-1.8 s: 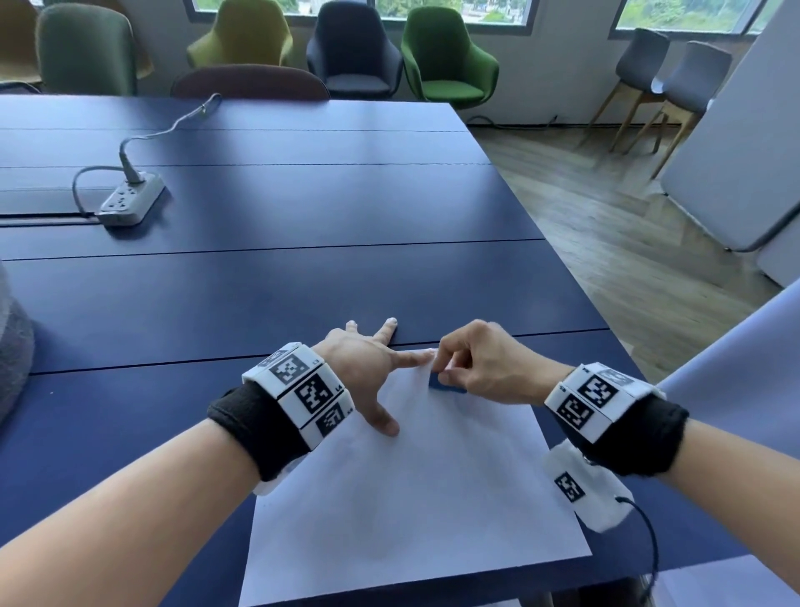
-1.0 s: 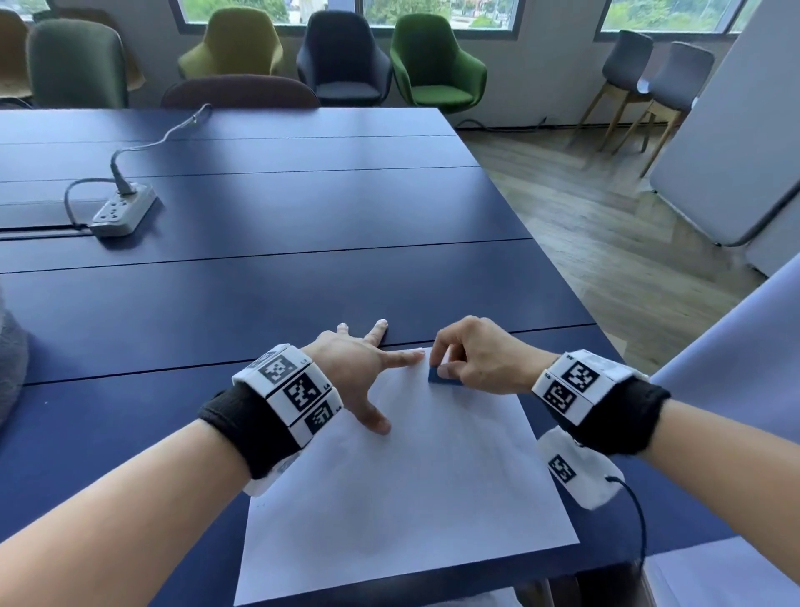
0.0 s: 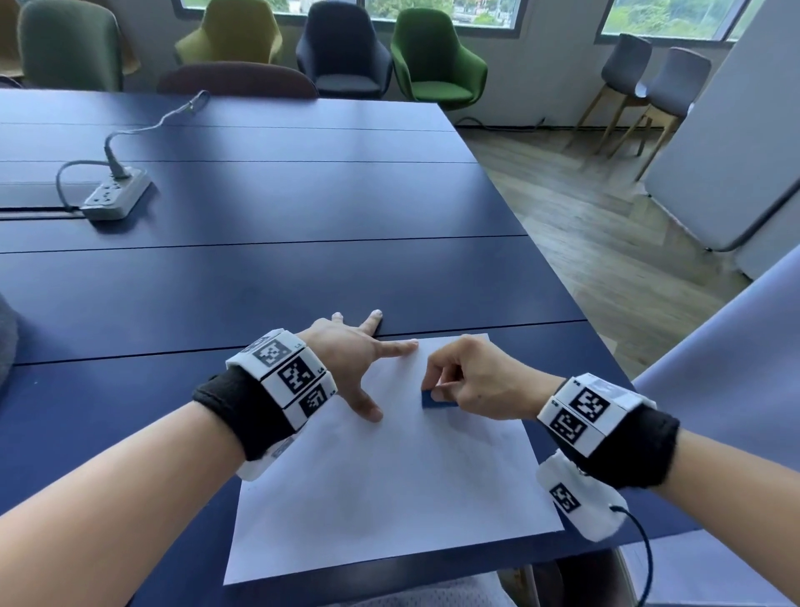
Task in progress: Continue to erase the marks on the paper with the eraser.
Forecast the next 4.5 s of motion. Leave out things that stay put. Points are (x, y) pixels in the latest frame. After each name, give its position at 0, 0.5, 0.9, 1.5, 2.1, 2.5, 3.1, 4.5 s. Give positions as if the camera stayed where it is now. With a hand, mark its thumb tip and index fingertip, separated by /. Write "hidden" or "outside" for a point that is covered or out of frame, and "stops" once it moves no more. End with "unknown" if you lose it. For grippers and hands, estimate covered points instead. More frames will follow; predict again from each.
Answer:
small blue eraser: (435, 400) (446, 445) (441, 443) (425, 470) (441, 446) (446, 396) (439, 404) (451, 422)
right hand: (437, 392)/(429, 397) (447, 432)/(435, 439) (445, 435)/(432, 441) (440, 456)/(415, 468) (446, 436)/(431, 443) (446, 387)/(436, 391) (440, 394)/(430, 401) (455, 409)/(441, 419)

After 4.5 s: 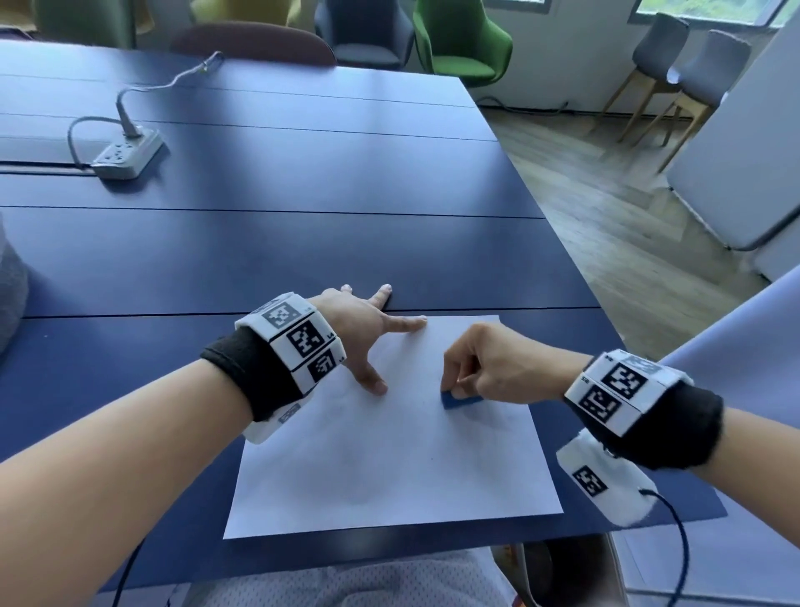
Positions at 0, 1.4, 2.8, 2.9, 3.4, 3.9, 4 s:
small blue eraser: (458, 400) (458, 400) (458, 424) (462, 464) (464, 445) (473, 471) (474, 470)
left hand: (386, 397)/(425, 317) (387, 399)/(427, 318) (388, 398)/(425, 317) (387, 398)/(425, 318) (390, 397)/(424, 315) (373, 356)/(431, 300) (379, 374)/(433, 312)
right hand: (462, 388)/(447, 397) (460, 388)/(448, 395) (466, 416)/(454, 422) (471, 451)/(456, 459) (469, 432)/(456, 438) (473, 458)/(464, 461) (471, 458)/(464, 462)

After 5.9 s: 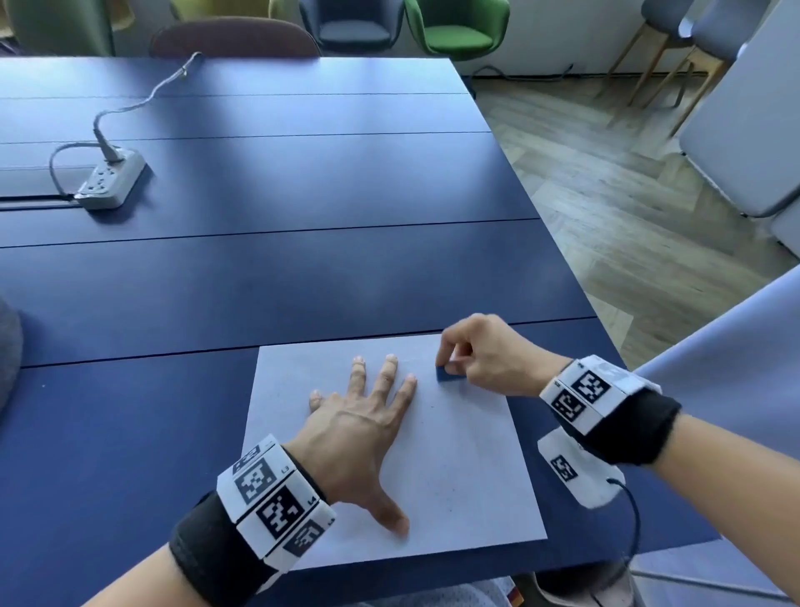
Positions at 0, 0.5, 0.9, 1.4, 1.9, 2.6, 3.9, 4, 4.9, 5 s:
small blue eraser: (449, 374) (451, 377) (455, 392) (456, 364) (451, 392) (453, 434) (439, 495) (431, 468) (450, 363) (458, 404)
left hand: (400, 537)/(410, 375) (399, 536)/(412, 372) (397, 537)/(418, 372) (395, 536)/(421, 372) (393, 537)/(425, 369) (393, 537)/(423, 371) (397, 538)/(429, 373) stops
right hand: (453, 367)/(442, 373) (454, 370)/(445, 375) (457, 383)/(448, 389) (458, 358)/(450, 363) (453, 384)/(446, 388) (457, 424)/(446, 431) (459, 473)/(429, 493) (451, 450)/(423, 466) (457, 355)/(445, 360) (466, 391)/(453, 397)

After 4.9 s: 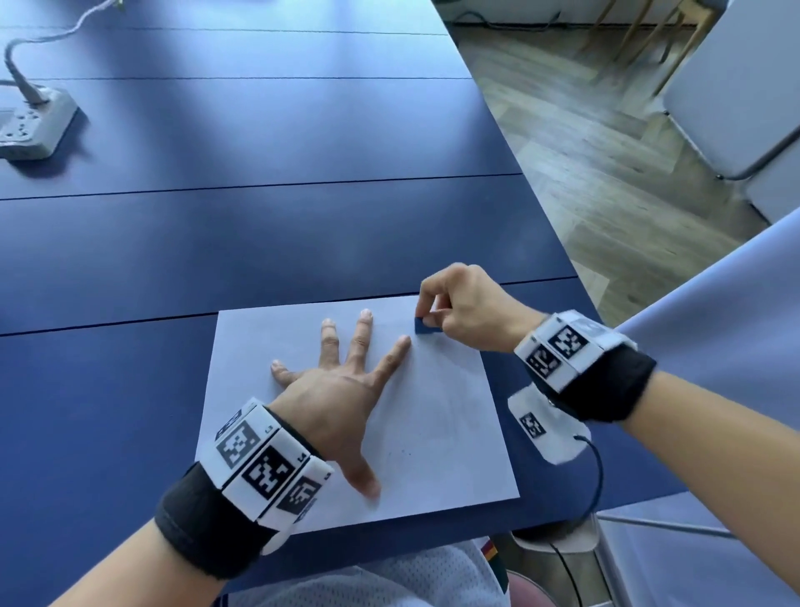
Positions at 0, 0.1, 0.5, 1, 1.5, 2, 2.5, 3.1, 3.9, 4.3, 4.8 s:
small blue eraser: (426, 327) (434, 369) (442, 366) (445, 354) (445, 400) (440, 378) (458, 411) (455, 394) (441, 329) (433, 345) (421, 309)
left hand: (366, 507)/(406, 338) (368, 508)/(405, 338) (367, 508)/(404, 339) (370, 506)/(405, 338) (373, 499)/(402, 334) (373, 498)/(404, 332) (371, 492)/(421, 337) (372, 495)/(424, 338) (371, 495)/(418, 330) (371, 487)/(389, 321) (371, 486)/(390, 321)
right hand: (434, 319)/(421, 324) (442, 355)/(429, 362) (447, 358)/(434, 364) (451, 347)/(439, 352) (451, 389)/(440, 396) (445, 369)/(431, 376) (468, 401)/(454, 410) (473, 391)/(453, 397) (447, 323)/(435, 330) (439, 335)/(426, 342) (426, 302)/(415, 308)

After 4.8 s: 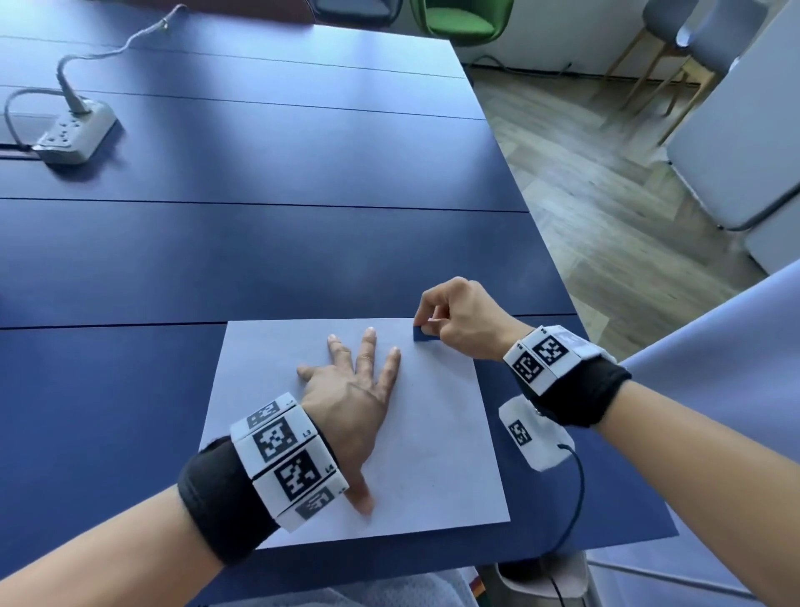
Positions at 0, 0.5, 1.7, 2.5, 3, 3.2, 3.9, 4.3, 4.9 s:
small blue eraser: (424, 334) (463, 327) (446, 352) (449, 334) (451, 374) (454, 346) (455, 382) (445, 347) (461, 399)
left hand: (362, 506)/(394, 343) (418, 430)/(390, 359) (377, 416)/(444, 323) (376, 416)/(444, 323) (374, 418)/(441, 326) stops
right hand: (430, 327)/(418, 333) (469, 322)/(463, 319) (449, 346)/(442, 348) (453, 329)/(444, 330) (456, 367)/(447, 372) (459, 342)/(449, 347) (460, 372)/(450, 377) (453, 342)/(441, 345) (470, 389)/(456, 398)

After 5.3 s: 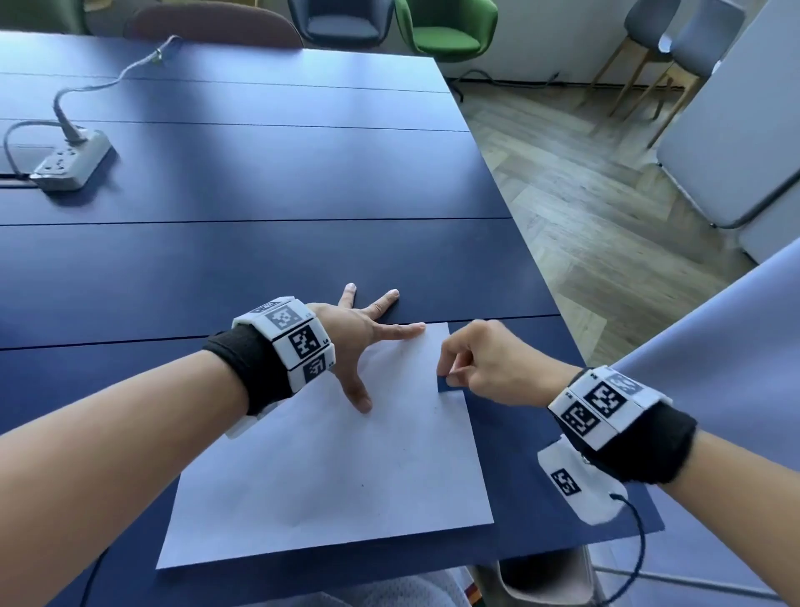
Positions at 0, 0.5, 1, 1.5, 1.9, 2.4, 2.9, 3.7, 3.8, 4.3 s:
small blue eraser: (449, 384) (448, 385) (451, 424) (452, 402) (466, 463) (446, 463) (441, 443) (441, 402) (441, 383) (450, 432)
left hand: (362, 420)/(419, 329) (361, 419)/(417, 325) (369, 476)/(432, 359) (370, 475)/(446, 368) (371, 476)/(445, 366) (382, 492)/(447, 368) (384, 491)/(449, 366) (381, 492)/(431, 345) (383, 490)/(424, 340) (385, 490)/(419, 342)
right hand: (452, 378)/(442, 383) (452, 379)/(444, 383) (459, 412)/(444, 420) (461, 399)/(449, 405) (474, 454)/(465, 462) (455, 450)/(442, 461) (452, 434)/(438, 442) (450, 395)/(437, 401) (448, 378)/(436, 382) (452, 425)/(445, 430)

